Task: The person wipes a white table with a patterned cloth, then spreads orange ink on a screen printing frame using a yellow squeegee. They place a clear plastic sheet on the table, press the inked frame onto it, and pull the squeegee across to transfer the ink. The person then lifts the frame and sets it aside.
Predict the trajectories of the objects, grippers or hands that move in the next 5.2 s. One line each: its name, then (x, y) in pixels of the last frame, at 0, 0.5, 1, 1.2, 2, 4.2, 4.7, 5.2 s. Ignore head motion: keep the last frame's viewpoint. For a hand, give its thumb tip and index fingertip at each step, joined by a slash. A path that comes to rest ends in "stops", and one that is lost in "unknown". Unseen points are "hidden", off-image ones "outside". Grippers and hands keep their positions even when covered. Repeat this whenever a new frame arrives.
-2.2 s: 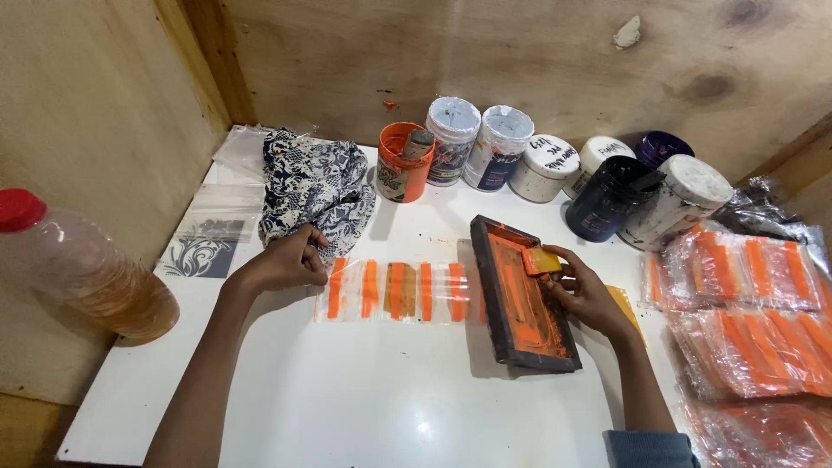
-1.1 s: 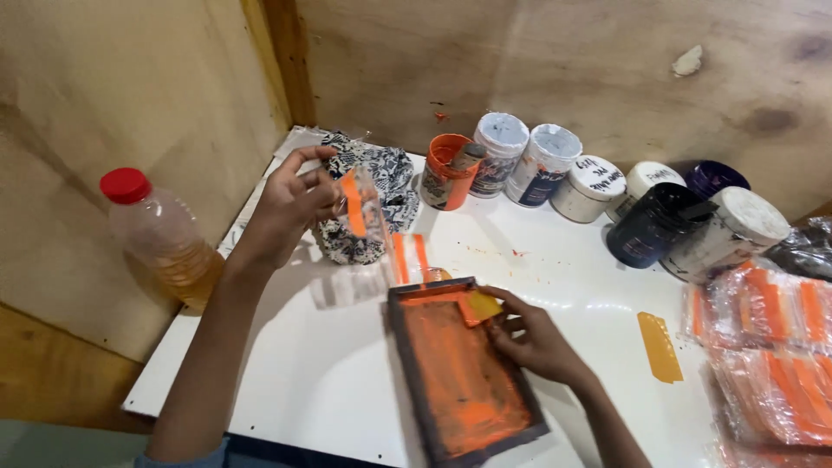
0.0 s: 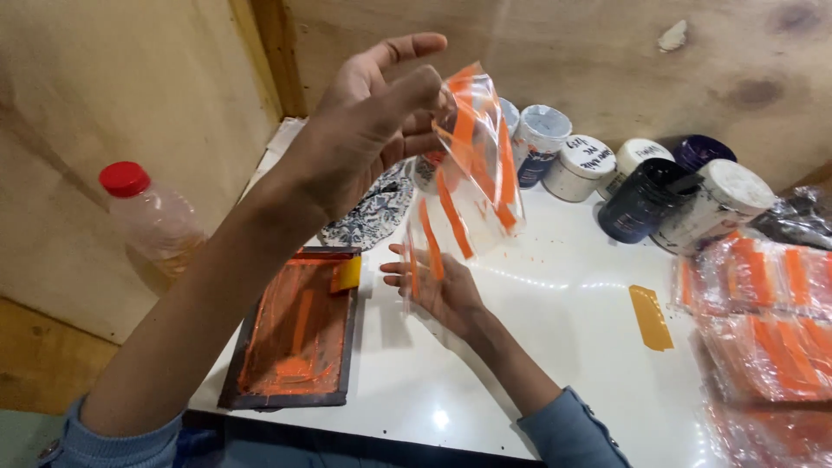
clear plastic sheet with orange stripes: (465, 189) (511, 226) (527, 241) (555, 247) outside (786, 362) stops
black and white patterned cloth: (374, 211) (374, 211) (374, 211) (374, 211) (374, 211) (374, 211) (364, 186) (470, 234)
left hand: (442, 90)/(443, 47) (501, 146)/(507, 101) (522, 156)/(529, 122) (540, 158)/(539, 124) (743, 309)/(724, 274) (690, 460)/(711, 465) unknown
right hand: (425, 251)/(392, 249) (509, 296)/(481, 283) (584, 319)/(559, 286) (647, 328)/(629, 288) outside (433, 234)/(432, 235) (393, 236)/(394, 231) (586, 263)/(578, 247)

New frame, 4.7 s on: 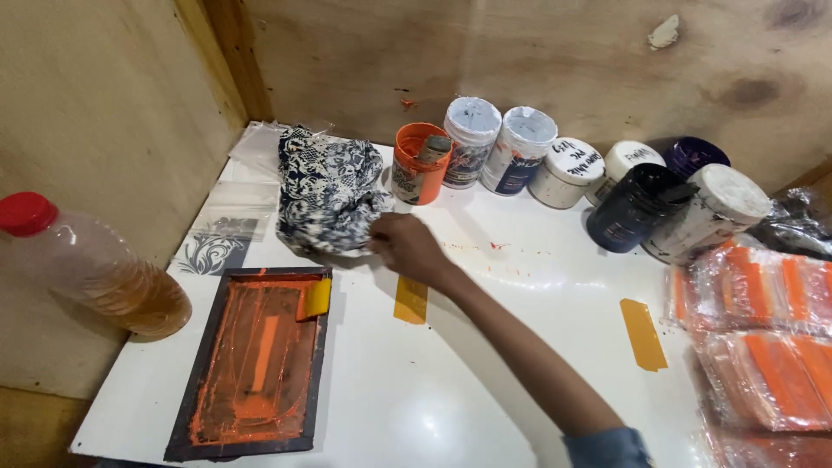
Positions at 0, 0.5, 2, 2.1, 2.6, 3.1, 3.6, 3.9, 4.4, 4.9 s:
black and white patterned cloth: (331, 195) (446, 253) (575, 351) (577, 345) (562, 332) (563, 335) (566, 334) (561, 351) (556, 326) (538, 269)
right hand: (370, 245)/(372, 239) (576, 277)/(567, 259) (549, 267)/(552, 249) (555, 262)/(556, 244) (521, 255)/(516, 236) (514, 261)/(495, 245) (578, 241)/(569, 226) (584, 292)/(571, 272) (508, 294)/(497, 282) (503, 251)/(490, 236)

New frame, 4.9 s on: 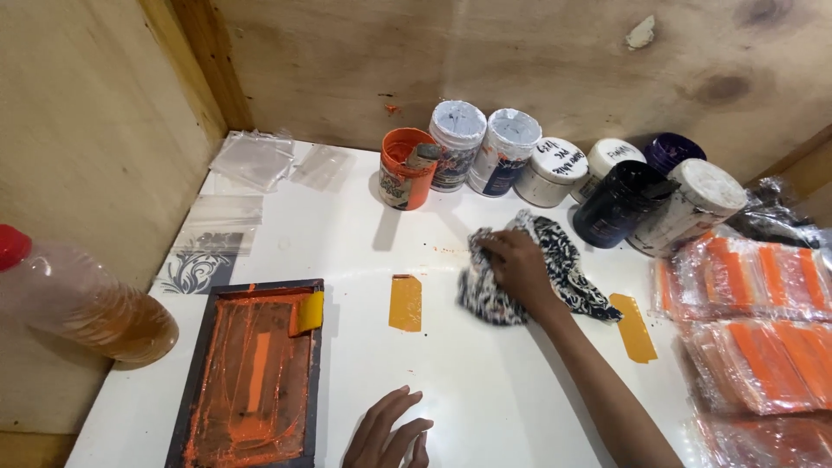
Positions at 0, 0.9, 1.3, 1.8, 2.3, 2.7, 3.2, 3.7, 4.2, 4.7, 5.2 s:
black and white patterned cloth: (526, 270) (532, 267) (539, 350) (514, 270) (486, 307) (498, 270) (496, 365) (471, 303) (506, 355) (464, 341) (430, 285)
left hand: (421, 432)/(427, 426) (424, 432)/(427, 424) (425, 434)/(428, 425) (422, 430)/(426, 421) (423, 432)/(425, 416) (420, 430)/(422, 414) (420, 436)/(422, 412) (415, 434)/(418, 413) (433, 450)/(429, 425) outside/(469, 461) outside/(470, 462)
right hand: (491, 253)/(477, 240) (498, 250)/(472, 241) (493, 345)/(471, 318) (473, 246)/(462, 232) (445, 294)/(419, 276) (448, 258)/(429, 243) (425, 397)/(404, 385) (423, 309)/(389, 296) (459, 371)/(415, 350) (419, 371)/(376, 356) (381, 295)/(343, 282)

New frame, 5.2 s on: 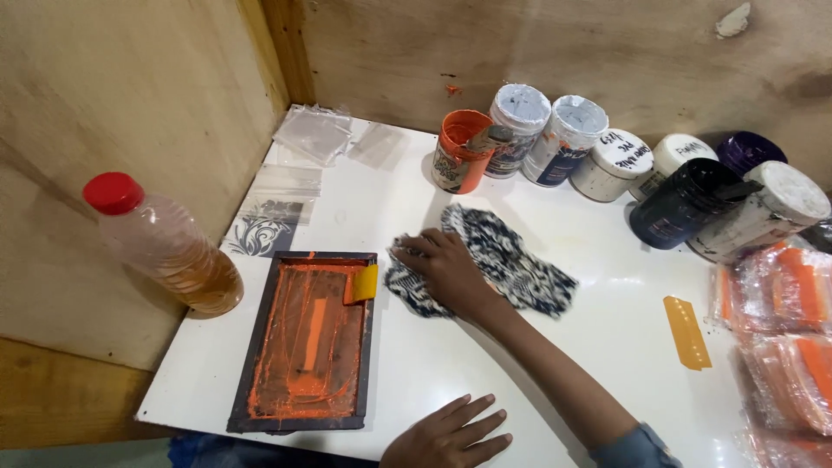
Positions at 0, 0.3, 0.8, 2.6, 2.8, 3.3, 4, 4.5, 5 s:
dark screen printing frame with orange ink: (309, 338) (309, 338) (309, 338) (283, 365) (298, 356) (323, 332) (333, 325) stops
yellow squeegee: (361, 283) (361, 283) (361, 283) (346, 304) (357, 299) (375, 279) (382, 270) stops
black and white patterned cloth: (481, 266) (479, 292) (475, 257) (464, 280) (497, 263) (605, 304) (560, 323) (632, 290) (605, 357)
left hand: outside/(511, 439) outside/(510, 439) (473, 442)/(466, 398) (206, 442)/(194, 416) (229, 429)/(226, 403) (366, 409)/(267, 358) (505, 421)/(478, 357) (511, 421)/(495, 350) (503, 418)/(488, 358)
right hand: (431, 271)/(396, 255) (431, 314)/(397, 298) (432, 256)/(393, 238) (396, 283)/(378, 253) (437, 250)/(430, 220) (557, 285)/(561, 250) (494, 303)/(468, 285) (590, 259)/(568, 238) (524, 340)/(508, 317)

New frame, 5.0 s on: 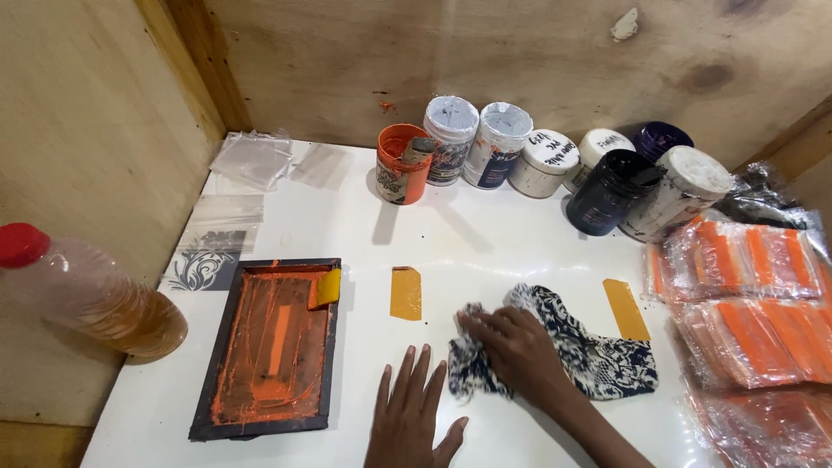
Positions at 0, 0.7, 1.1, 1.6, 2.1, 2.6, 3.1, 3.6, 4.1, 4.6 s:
black and white patterned cloth: (553, 344) (524, 298) (521, 309) (483, 320) (493, 325) (493, 319) (570, 283) (551, 264) (570, 296) (541, 284)
plastic bottle with red cap: (96, 294) (96, 294) (114, 278) (327, 306) (355, 328) (362, 328) (171, 331) (81, 337) (75, 337) (82, 334)
left hand: (465, 418)/(444, 361) (197, 334)/(69, 333) (170, 287)/(41, 264) (333, 308)/(374, 270) (359, 310)/(426, 283) (334, 323)/(410, 287) (221, 327)/(105, 315) (140, 323)/(6, 344) (140, 327)/outside (144, 330)/(7, 366)
right hand: (479, 338)/(461, 318) (467, 291)/(454, 272) (461, 301)/(448, 285) (495, 295)/(491, 271) (469, 298)/(472, 267) (510, 274)/(480, 264) (562, 255)/(563, 239) (531, 252)/(512, 238) (559, 264)/(549, 249) (520, 273)/(508, 256)

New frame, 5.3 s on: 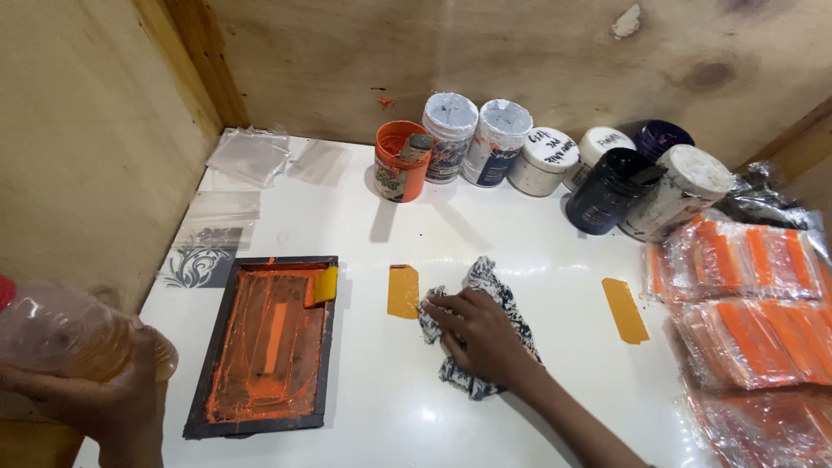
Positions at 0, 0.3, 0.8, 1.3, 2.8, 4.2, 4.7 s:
black and white patterned cloth: (478, 328) (475, 268) (453, 252) (257, 171) (307, 102) (319, 158) (319, 158)
small clear plastic bag: (218, 218) (218, 218) (218, 218) (218, 218) (261, 109) (242, 140) (234, 131)
left hand: (132, 324)/outside (146, 320)/outside (230, 408)/(180, 380) (251, 399)/(176, 355) (255, 392)/(177, 352) stops
right hand: (444, 328)/(423, 307) (446, 257)/(432, 238) (449, 273)/(433, 235) (298, 176)/(245, 180) (317, 113)/(309, 93) (269, 135)/(268, 123) (253, 134)/(259, 129)

